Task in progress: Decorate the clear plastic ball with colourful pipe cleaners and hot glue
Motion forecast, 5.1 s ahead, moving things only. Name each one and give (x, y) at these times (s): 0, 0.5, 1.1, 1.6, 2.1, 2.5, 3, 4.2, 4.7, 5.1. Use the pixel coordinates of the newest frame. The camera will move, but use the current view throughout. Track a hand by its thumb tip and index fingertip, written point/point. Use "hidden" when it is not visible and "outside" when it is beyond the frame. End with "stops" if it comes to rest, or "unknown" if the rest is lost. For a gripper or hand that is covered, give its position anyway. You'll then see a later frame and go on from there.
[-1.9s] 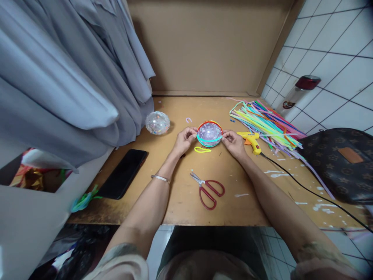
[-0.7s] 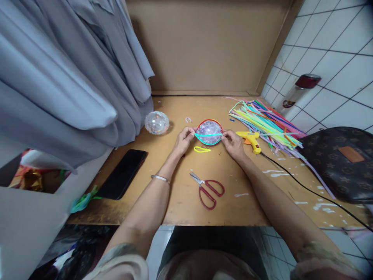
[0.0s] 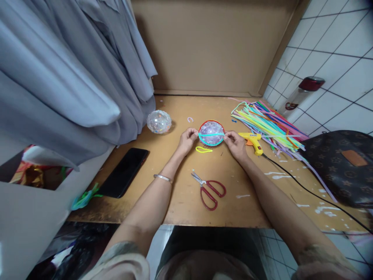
turquoise pipe cleaner loop: (211, 138) (210, 138) (205, 147) (211, 143) (211, 139) (211, 138) (214, 139) (213, 137) (200, 126) (206, 129)
yellow pipe cleaner loop: (204, 149) (204, 149) (204, 149) (204, 149) (204, 149) (204, 149) hidden hidden (275, 202) hidden
left hand: (200, 133)/(196, 135) (200, 133)/(196, 135) (201, 133)/(196, 136) (201, 131)/(195, 135) (198, 129)/(194, 132) (198, 128)/(194, 132) (200, 129)/(196, 133) (198, 127)/(194, 131) (187, 125)/(184, 129) (193, 124)/(189, 130)
right hand: (223, 136)/(224, 139) (223, 136)/(223, 139) (224, 135)/(223, 138) (227, 133)/(226, 137) (228, 132)/(226, 136) (230, 140)/(228, 145) unknown

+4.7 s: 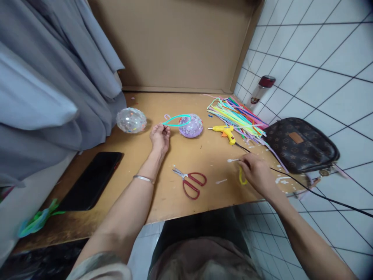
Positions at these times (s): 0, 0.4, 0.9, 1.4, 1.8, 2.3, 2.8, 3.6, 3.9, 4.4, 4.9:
turquoise pipe cleaner loop: (177, 121) (184, 125) (185, 122) (188, 116) (190, 118) (191, 127) (191, 130) stops
left hand: (164, 122)/(161, 126) (170, 120)/(166, 126) (170, 119)/(166, 124) (171, 116)/(169, 122) (174, 118)/(173, 121) (177, 125)/(175, 128) (177, 129)/(175, 130) (180, 128)/(179, 130) stops
right hand: (241, 160)/(240, 163) (269, 141)/(269, 137) (210, 123)/(208, 120) (199, 114)/(202, 117) (202, 116)/(206, 116) (202, 126)/(204, 126) (202, 128)/(204, 128) stops

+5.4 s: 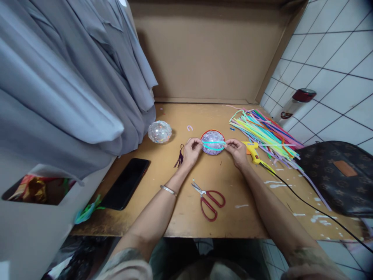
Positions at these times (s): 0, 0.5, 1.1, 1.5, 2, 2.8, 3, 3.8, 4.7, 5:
left hand: (202, 144)/(201, 145) (203, 142)/(199, 141) (199, 143)/(200, 144) (198, 142)/(199, 144) (198, 142)/(198, 144) (197, 143)/(200, 142) (199, 145)/(201, 141) (205, 147)/(200, 140) (210, 147)/(200, 139) (211, 146)/(204, 134)

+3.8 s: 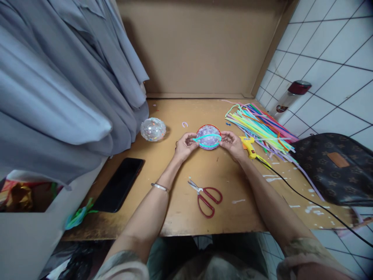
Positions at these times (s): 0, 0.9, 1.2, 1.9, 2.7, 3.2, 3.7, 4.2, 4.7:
clear purple-tinted plastic ball with red pipe cleaner trim: (208, 137) (208, 137) (207, 139) (205, 138) (204, 136) (202, 137) (199, 134) (204, 137) (201, 134)
turquoise pipe cleaner loop: (207, 141) (207, 141) (208, 140) (209, 138) (211, 137) (207, 135) (200, 130) (206, 138) (201, 130)
right hand: (217, 143)/(221, 135) (219, 139)/(221, 140) (220, 136)/(221, 139) (214, 139)/(213, 139) (215, 143)/(211, 142) (211, 144)/(211, 148) (206, 146)/(206, 149) (208, 147)/(206, 152) (206, 146)/(206, 144)

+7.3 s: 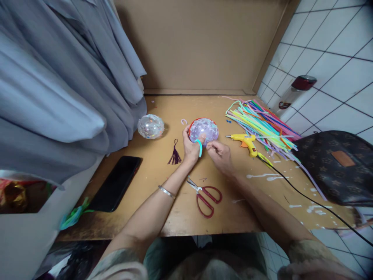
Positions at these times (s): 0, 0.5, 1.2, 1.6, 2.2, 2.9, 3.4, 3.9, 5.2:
clear purple-tinted plastic ball with red pipe cleaner trim: (203, 131) (208, 134) (223, 130) (222, 130) (223, 127) (228, 126) (222, 128) (225, 127) (216, 132)
turquoise pipe cleaner loop: (199, 148) (196, 152) (210, 146) (209, 147) (203, 157) (212, 160) (206, 157) (205, 159) (203, 161)
left hand: (207, 134)/(192, 126) (202, 133)/(199, 126) (209, 141)/(209, 137) (207, 142)/(207, 147) (206, 138)/(207, 142) (217, 148)/(214, 157) (207, 139)/(208, 143) (208, 138)/(207, 147) (210, 135)/(205, 121)
right hand: (208, 148)/(208, 153) (212, 137)/(221, 126) (215, 136)/(235, 118) (211, 139)/(233, 117) (217, 136)/(236, 115) (220, 133)/(240, 116) (212, 140)/(232, 115) (216, 137)/(235, 115) (213, 136)/(223, 120)

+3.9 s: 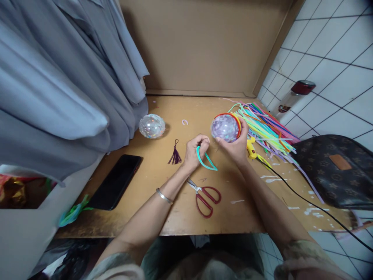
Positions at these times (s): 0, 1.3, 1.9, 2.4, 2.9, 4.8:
clear purple-tinted plastic ball with red pipe cleaner trim: (226, 128) (217, 133) (208, 132) (199, 130) (202, 131) hidden
turquoise pipe cleaner loop: (205, 159) (203, 162) (198, 158) (195, 158) (190, 158) hidden
left hand: (209, 139)/(207, 147) (210, 136)/(206, 122) (207, 137)/(198, 123) (202, 136)/(189, 122) (194, 131)/(191, 118) unknown
right hand: (217, 139)/(236, 117) (214, 137)/(224, 121) (212, 146)/(210, 136) (237, 188)/(236, 196) (240, 203)/(230, 178) (204, 166)/(199, 154)

